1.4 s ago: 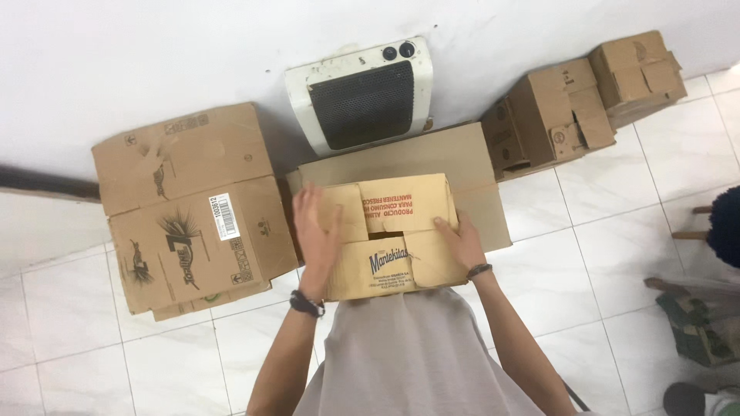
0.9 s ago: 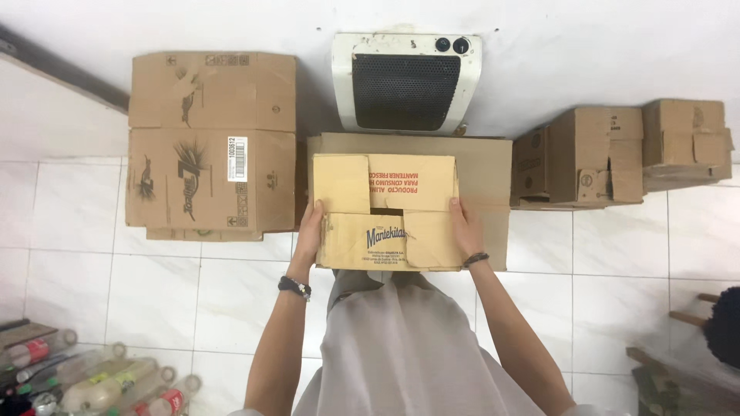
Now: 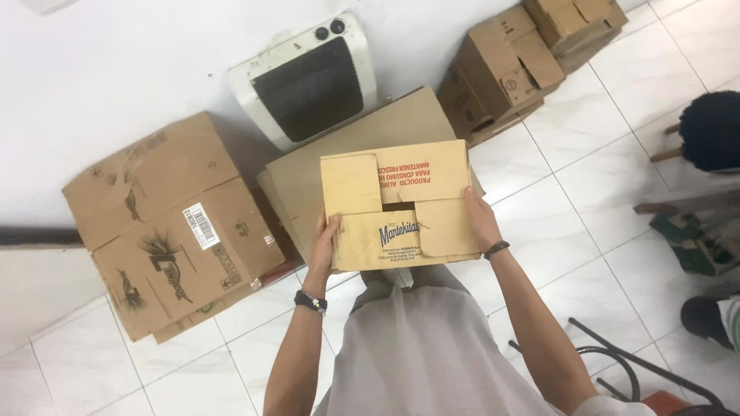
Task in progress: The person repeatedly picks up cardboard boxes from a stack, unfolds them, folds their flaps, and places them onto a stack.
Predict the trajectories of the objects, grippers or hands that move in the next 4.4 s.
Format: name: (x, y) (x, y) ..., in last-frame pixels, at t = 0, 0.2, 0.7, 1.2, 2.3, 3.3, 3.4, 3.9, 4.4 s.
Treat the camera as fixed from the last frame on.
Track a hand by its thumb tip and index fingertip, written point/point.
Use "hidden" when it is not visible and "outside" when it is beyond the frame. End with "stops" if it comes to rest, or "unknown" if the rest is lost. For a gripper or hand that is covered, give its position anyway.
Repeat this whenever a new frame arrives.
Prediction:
yellow Mantekitas cardboard box: (399, 206) (432, 205) (590, 171) (651, 109) outside outside stops
left hand: (346, 209)/(331, 199) (376, 202)/(360, 193) (535, 152)/(499, 146) (604, 95)/(568, 96) outside (612, 15)/(586, 18) (611, 26)/(583, 33) (613, 26)/(583, 38) (633, 49)/(610, 67)
right hand: (466, 184)/(466, 189) (505, 192)/(501, 196) (661, 169)/(640, 175) (707, 108)/(691, 118) outside outside outside (660, 5)/(663, 3) (663, 4)/outside

